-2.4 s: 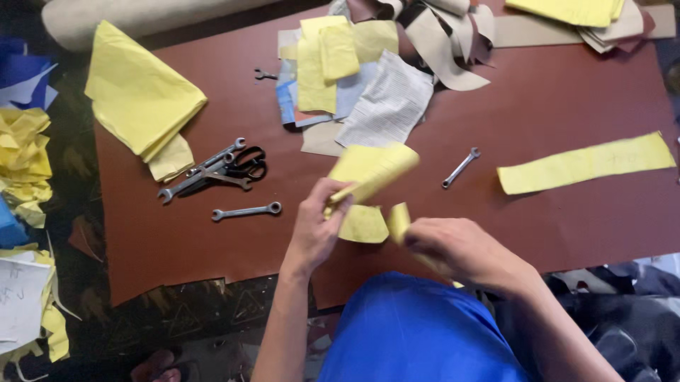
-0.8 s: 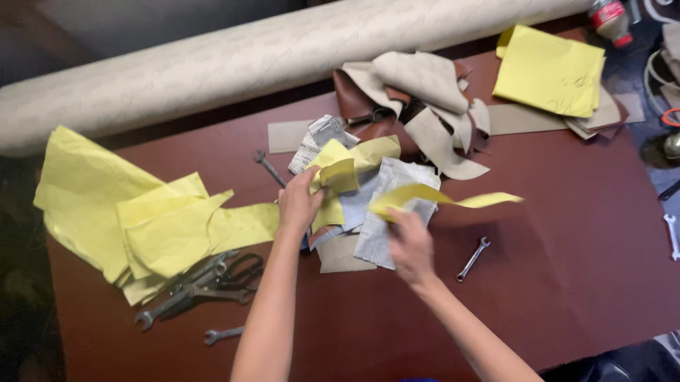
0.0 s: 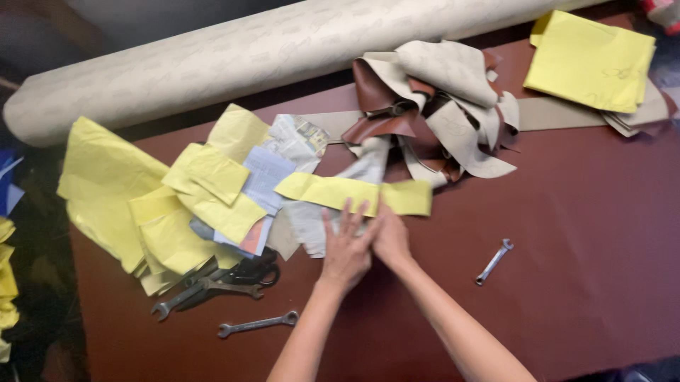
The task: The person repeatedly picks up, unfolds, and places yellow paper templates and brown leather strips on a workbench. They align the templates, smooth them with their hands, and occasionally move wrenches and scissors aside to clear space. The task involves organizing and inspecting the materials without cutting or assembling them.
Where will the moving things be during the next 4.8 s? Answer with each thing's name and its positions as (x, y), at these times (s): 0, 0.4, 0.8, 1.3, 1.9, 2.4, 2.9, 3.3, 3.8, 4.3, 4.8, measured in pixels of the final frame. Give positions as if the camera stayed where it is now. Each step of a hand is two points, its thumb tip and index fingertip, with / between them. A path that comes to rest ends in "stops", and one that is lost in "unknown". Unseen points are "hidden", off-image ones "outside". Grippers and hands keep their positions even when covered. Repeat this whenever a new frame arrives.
long yellow paper strip: (354, 194) (287, 174) (294, 182) stops
white newspaper sheet: (335, 210) (272, 198) (277, 208) stops
bundle of straight leather strips: (425, 168) (425, 168) (439, 173) (548, 299) outside (528, 293) (526, 299) (514, 299) (530, 301) (558, 295) (567, 295)
left hand: (363, 238)/(374, 213) (300, 205)/(294, 177) (367, 280)/(357, 256) (449, 333)/(424, 286) outside (444, 315)/(442, 310) (516, 301)/(503, 274) (499, 302)/(490, 283) (524, 297)/(523, 271) (552, 302)/(559, 291) (522, 314)/(525, 300)
right hand: (371, 217)/(379, 194) (394, 210)/(412, 185) (431, 183)/(442, 173) (604, 311)/(593, 282) outside (620, 292)/(620, 262) (545, 299)/(542, 284) (543, 304)/(540, 283) (589, 272)/(585, 267) (655, 272)/(669, 263) (579, 308)/(573, 281)

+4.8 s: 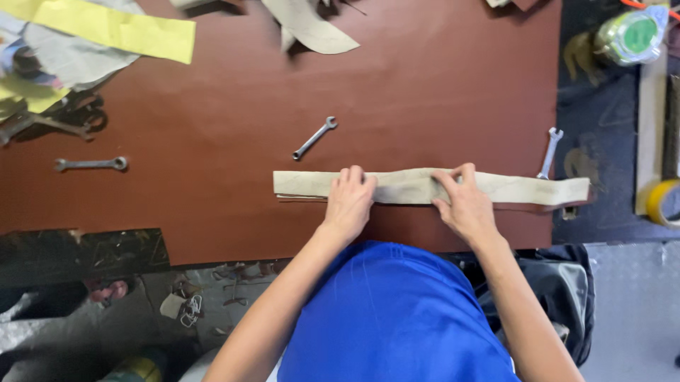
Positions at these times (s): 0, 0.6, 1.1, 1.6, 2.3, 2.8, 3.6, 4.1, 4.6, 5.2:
bundle of straight leather strips: (425, 187) (425, 193) (436, 193) (433, 192) (437, 190) (346, 211) (71, 156) (61, 158) stops
pointed brown leather strip with beige back: (308, 24) (308, 24) (308, 24) (308, 24) (308, 24) (308, 24) (308, 24) outside (183, 171) (260, 220)
left hand: (366, 198)/(371, 185) (402, 198)/(401, 171) (376, 199)/(391, 185) (375, 199)/(392, 178) (362, 205)/(359, 182) (252, 213)/(259, 200) (11, 159)/(10, 153) (112, 182)/(102, 166) (242, 186)/(276, 170) (228, 187)/(202, 150)
right hand: (432, 201)/(433, 172) (466, 210)/(476, 187) (563, 193)/(584, 178) (460, 204)/(463, 178) (481, 204)/(490, 176) (452, 227)/(451, 210) (246, 167)/(248, 164) (335, 14)/outside (278, 226)/(286, 220) (452, 213)/(455, 202)

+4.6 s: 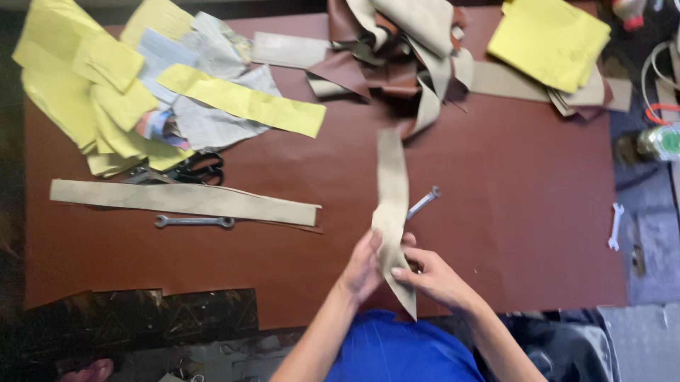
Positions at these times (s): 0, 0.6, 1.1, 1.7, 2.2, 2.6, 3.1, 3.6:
pointed brown leather strip with beige back: (391, 218) (462, 253) (440, 258) (484, 252) stops
pointed brown leather strip with beige back: (430, 95) (430, 95) (430, 95) (430, 95) (457, 91) (492, 156) (488, 228) (467, 236)
left hand: (378, 235)/(394, 223) (340, 238)/(315, 205) (293, 269)/(299, 252) (338, 224)/(339, 212) (442, 166)/(445, 158) (471, 235)/(467, 223) (410, 188)/(397, 174) (336, 200)/(319, 180)
right hand: (396, 271)/(394, 267) (520, 259)/(521, 250) (509, 253)/(506, 249) (462, 254)/(461, 235) (468, 257)/(465, 243) (475, 222)/(464, 218) (516, 312)/(506, 304) (538, 284)/(535, 284)

